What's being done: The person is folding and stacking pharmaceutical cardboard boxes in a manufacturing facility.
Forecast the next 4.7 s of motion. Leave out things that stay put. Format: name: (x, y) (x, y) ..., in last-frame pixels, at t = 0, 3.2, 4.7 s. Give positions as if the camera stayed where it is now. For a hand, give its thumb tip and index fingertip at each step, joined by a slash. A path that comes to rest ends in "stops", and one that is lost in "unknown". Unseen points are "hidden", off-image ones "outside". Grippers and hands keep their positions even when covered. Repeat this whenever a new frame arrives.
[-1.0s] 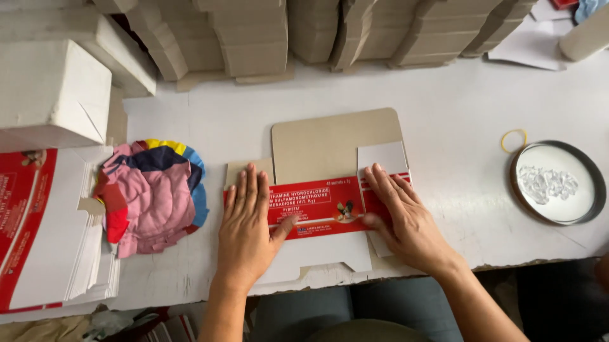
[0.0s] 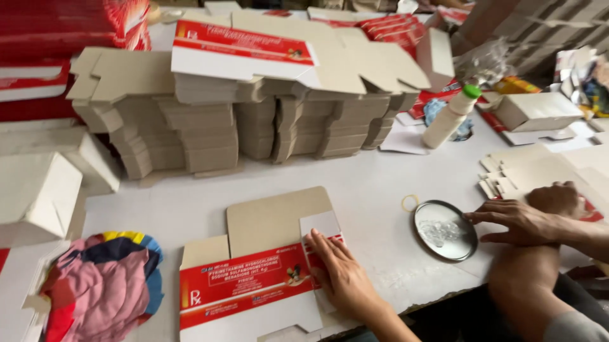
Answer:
left hand: (318, 323)/(300, 271) outside (258, 275)/(229, 244)

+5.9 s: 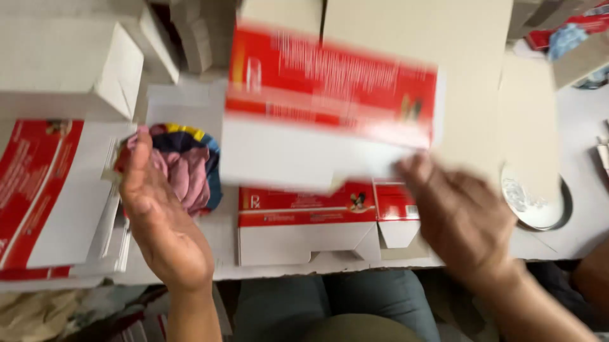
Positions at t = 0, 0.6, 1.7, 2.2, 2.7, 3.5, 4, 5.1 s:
red and white medicine carton: (390, 85) (354, 183) (338, 181) (333, 180) (334, 182) (339, 186) (337, 187) (348, 186)
left hand: (159, 194)/(165, 139) (299, 202)/(269, 166) (355, 176)/(345, 168) (356, 177)/(347, 170) (356, 177)/(346, 169) (358, 174)/(348, 171) stops
right hand: (409, 179)/(409, 160) (367, 226)/(376, 169) (379, 200)/(387, 158) (369, 200)/(368, 172) (368, 220)/(368, 191) (373, 251)/(374, 219) (379, 236)/(380, 204) (413, 219)/(430, 163)

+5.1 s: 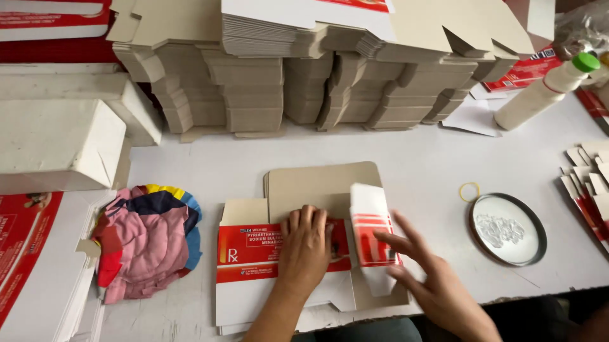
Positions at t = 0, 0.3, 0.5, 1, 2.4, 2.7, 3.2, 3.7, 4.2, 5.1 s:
left hand: (334, 226)/(328, 219) (334, 228)/(329, 220) (333, 227)/(327, 222) (333, 229)/(327, 223) (325, 232)/(312, 210) (271, 234)/(242, 208) (296, 256)/(245, 207) (296, 258)/(255, 207) (345, 249)/(330, 212) (357, 274)/(345, 224)
right hand: (388, 265)/(397, 208) (361, 246)/(357, 213) (356, 243)/(353, 209) (352, 244)/(355, 208) (335, 281)/(363, 203) (337, 283)/(364, 203) (337, 285)/(362, 204) (335, 282)/(365, 204) (356, 244)/(359, 207) (360, 160)/(364, 107)

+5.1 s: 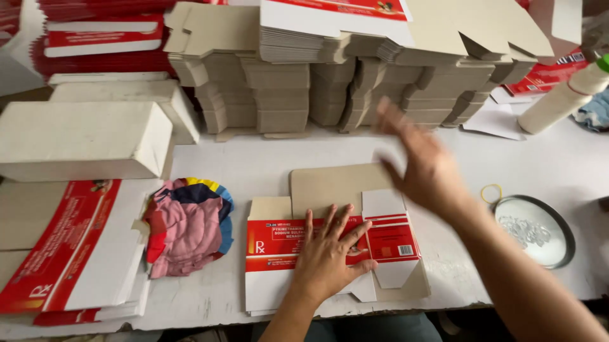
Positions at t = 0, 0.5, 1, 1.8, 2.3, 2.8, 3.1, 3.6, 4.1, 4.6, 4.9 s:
red and white medicine carton: (390, 11) (387, 67) (346, 230) (349, 229) (353, 230) (330, 232) (326, 232) (338, 232) (338, 235) (340, 237) (345, 234)
left hand: (379, 265)/(367, 218) (373, 257)/(365, 218) (300, 261)/(293, 231) (322, 248)/(292, 207) (328, 246)/(309, 204) (345, 227)/(336, 214) (343, 228)/(333, 216) (351, 226)/(341, 214) (352, 228)/(342, 215) (353, 227)/(344, 216) (356, 228)/(348, 215)
right hand: (383, 155)/(388, 106) (413, 120)/(404, 98) (375, 249)/(382, 204) (364, 271)/(384, 203) (365, 271)/(387, 204) (451, 233)/(490, 201) (485, 246)/(523, 219) (486, 238)/(504, 220) (490, 249)/(520, 224) (416, 249)/(421, 229) (379, 241)/(369, 221)

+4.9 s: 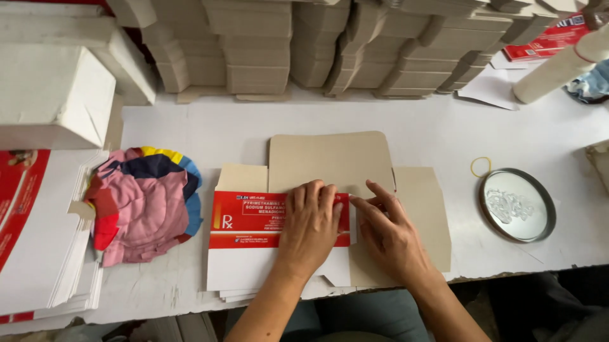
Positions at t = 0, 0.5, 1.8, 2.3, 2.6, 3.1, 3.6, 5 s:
red and white medicine carton: (327, 211) (324, 209) (325, 210) (325, 209) (325, 209) (325, 209) (324, 209) (307, 215)
right hand: (365, 220)/(355, 199) (366, 217)/(352, 197) (373, 220)/(349, 198) (378, 260)/(354, 237) (383, 261)/(358, 240) (381, 234)/(360, 211) (408, 227)/(408, 203) (361, 211)/(362, 174)

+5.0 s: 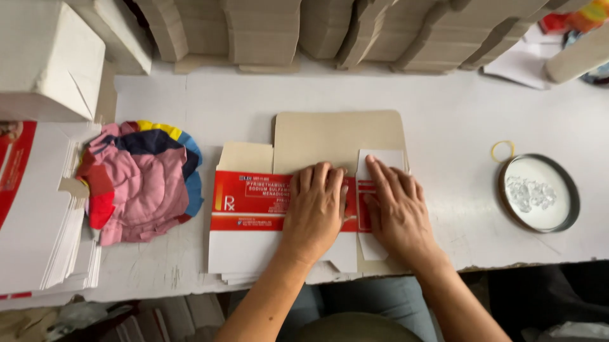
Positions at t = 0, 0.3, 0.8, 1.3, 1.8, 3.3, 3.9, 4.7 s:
red and white medicine carton: (314, 195) (314, 188) (317, 183) (316, 184) (317, 193) (345, 242) hidden hidden
red and white medicine carton: hidden hidden hidden hidden hidden (378, 139) (336, 182) (338, 185)
left hand: (346, 186)/(341, 168) (348, 184)/(343, 165) (354, 182)/(344, 159) (355, 182)/(341, 159) (352, 199)/(347, 161) (360, 220)/(349, 184) (223, 196)/(219, 168) (300, 199)/(273, 157)
right hand: (371, 193)/(375, 155) (349, 208)/(373, 153) (340, 229)/(372, 151) (343, 225)/(373, 150) (371, 193)/(378, 151) (408, 217)/(399, 204) (360, 214)/(376, 162) (352, 235)/(374, 169)

